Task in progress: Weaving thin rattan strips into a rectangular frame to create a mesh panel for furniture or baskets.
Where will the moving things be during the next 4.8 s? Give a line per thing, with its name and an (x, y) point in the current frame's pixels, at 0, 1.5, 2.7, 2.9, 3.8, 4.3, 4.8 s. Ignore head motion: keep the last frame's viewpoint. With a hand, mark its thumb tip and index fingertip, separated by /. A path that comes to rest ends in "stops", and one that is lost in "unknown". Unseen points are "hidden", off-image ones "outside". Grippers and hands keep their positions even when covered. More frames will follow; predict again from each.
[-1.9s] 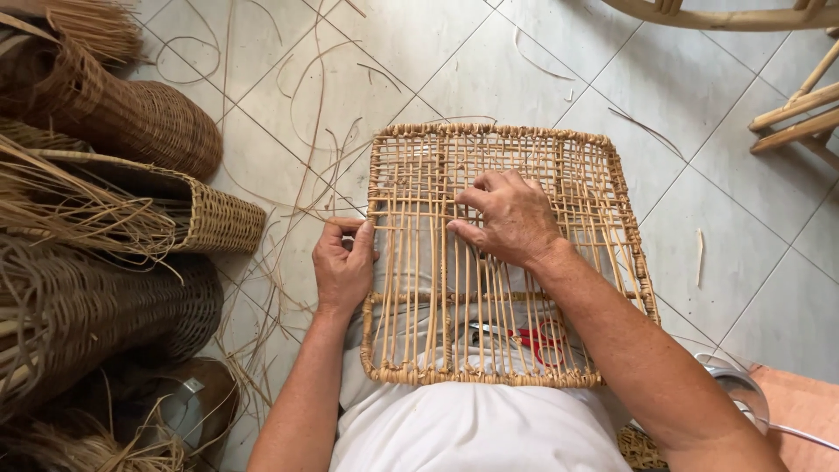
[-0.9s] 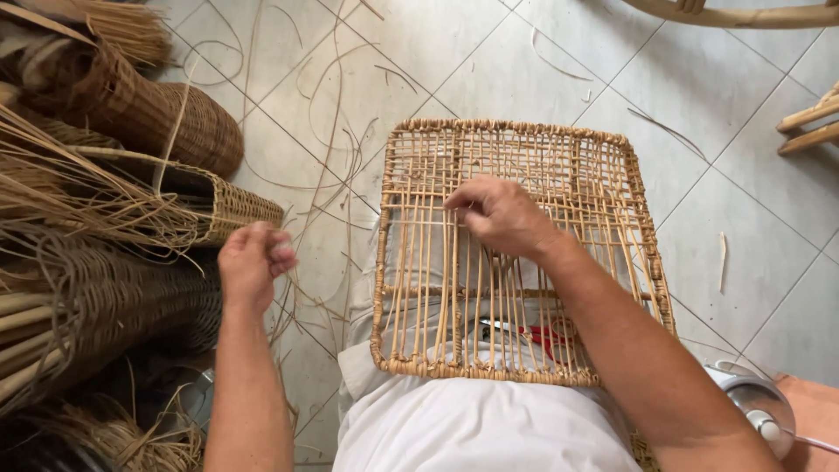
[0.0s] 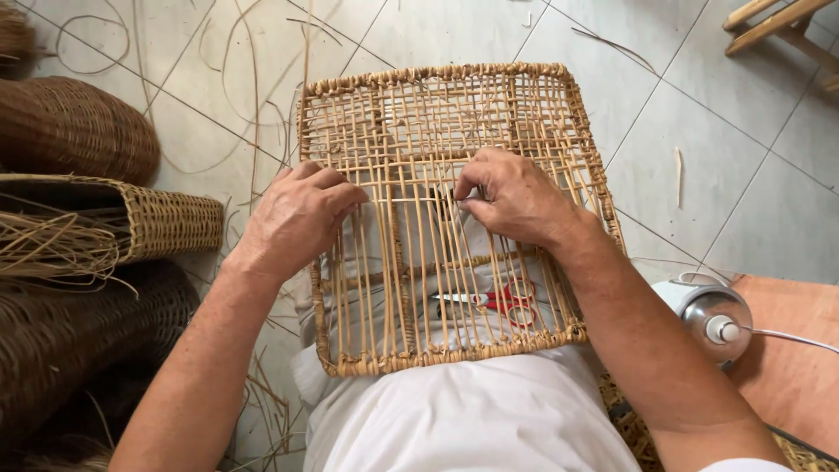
rectangular woven rattan panel: (456, 218) (462, 223) (473, 228) (477, 215) stops
long thin rattan weaving strip: (409, 201) (389, 213) (171, 258) (134, 256) (456, 85) (232, 190) (489, 119)
left hand: (355, 202)/(355, 206) (334, 210)/(330, 211) outside (12, 304)/(29, 307) (169, 191)/(183, 216) (492, 169)/(462, 183) (155, 129)/(136, 144)
right hand: (470, 207)/(466, 203) (440, 205)/(442, 194) (347, 236)/(331, 204) (230, 320)/(146, 199) (708, 36)/(686, 108) (559, 213)/(513, 149) (779, 109)/(769, 125)

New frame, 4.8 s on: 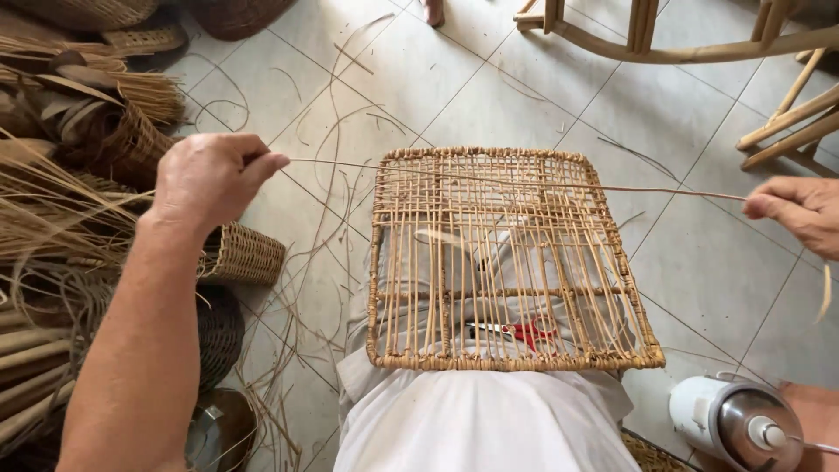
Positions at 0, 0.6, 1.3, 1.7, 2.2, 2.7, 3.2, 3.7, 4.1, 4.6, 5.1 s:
long thin rattan weaving strip: (518, 182) (557, 204) (400, 193) (468, 204) (435, 230) (412, 253) (411, 239) (431, 251) (437, 249) (430, 255) (430, 254)
left hand: (293, 161)/(274, 171) (498, 197)/(473, 204) (349, 201)/(334, 216) (430, 200)/(419, 214) (388, 232)/(387, 237) (394, 248)/(399, 253) (414, 261)/(424, 250) (419, 280)/(404, 273) (416, 282)/(404, 282) (404, 274)/(402, 259) (404, 261)/(398, 249)
right hand: (752, 200)/(748, 213) (622, 217)/(613, 224) unknown

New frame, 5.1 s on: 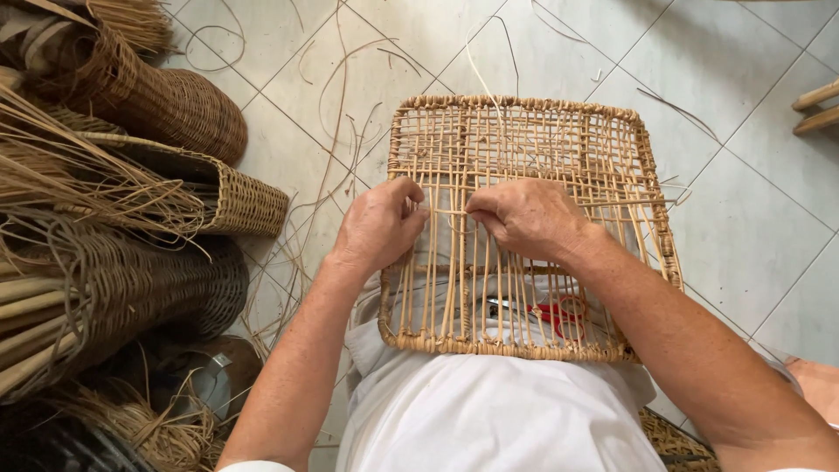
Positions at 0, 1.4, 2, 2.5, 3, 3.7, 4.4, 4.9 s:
long thin rattan weaving strip: (452, 212) (443, 213) (439, 207) (440, 211) (443, 214) (438, 219) (434, 216) (436, 212)
left hand: (423, 218)/(417, 204) (423, 214)/(407, 223) (422, 210)/(408, 219) (421, 210)/(413, 215) (429, 215)/(412, 218) (419, 217)/(408, 218) (402, 218)/(407, 210) (395, 205)/(393, 203)
right hand: (477, 208)/(474, 217) (466, 204)/(473, 214) (459, 195)/(467, 204) (461, 199)/(466, 210) (461, 204)/(468, 213) (454, 218)/(458, 224) (460, 218)/(461, 224) (466, 215)/(464, 218)

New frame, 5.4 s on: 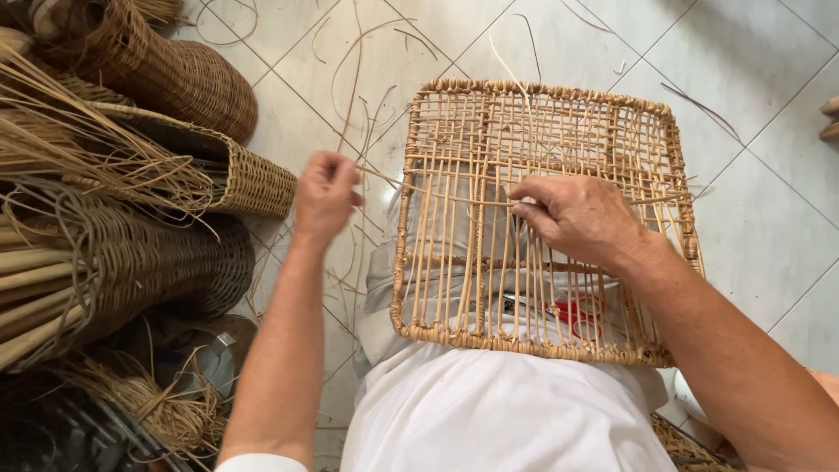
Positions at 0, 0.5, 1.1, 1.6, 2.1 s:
long thin rattan weaving strip: (459, 201) (465, 197) (488, 189) (553, 183) (524, 194)
left hand: (346, 166)/(349, 169) (402, 197)/(398, 170) (385, 173)/(381, 147) (208, 114)/(191, 108) (285, 127)/(291, 129)
right hand: (522, 203)/(512, 199) (521, 191)/(509, 190) (546, 184)/(538, 185) (597, 176)/(589, 177) (638, 175)/(640, 184)

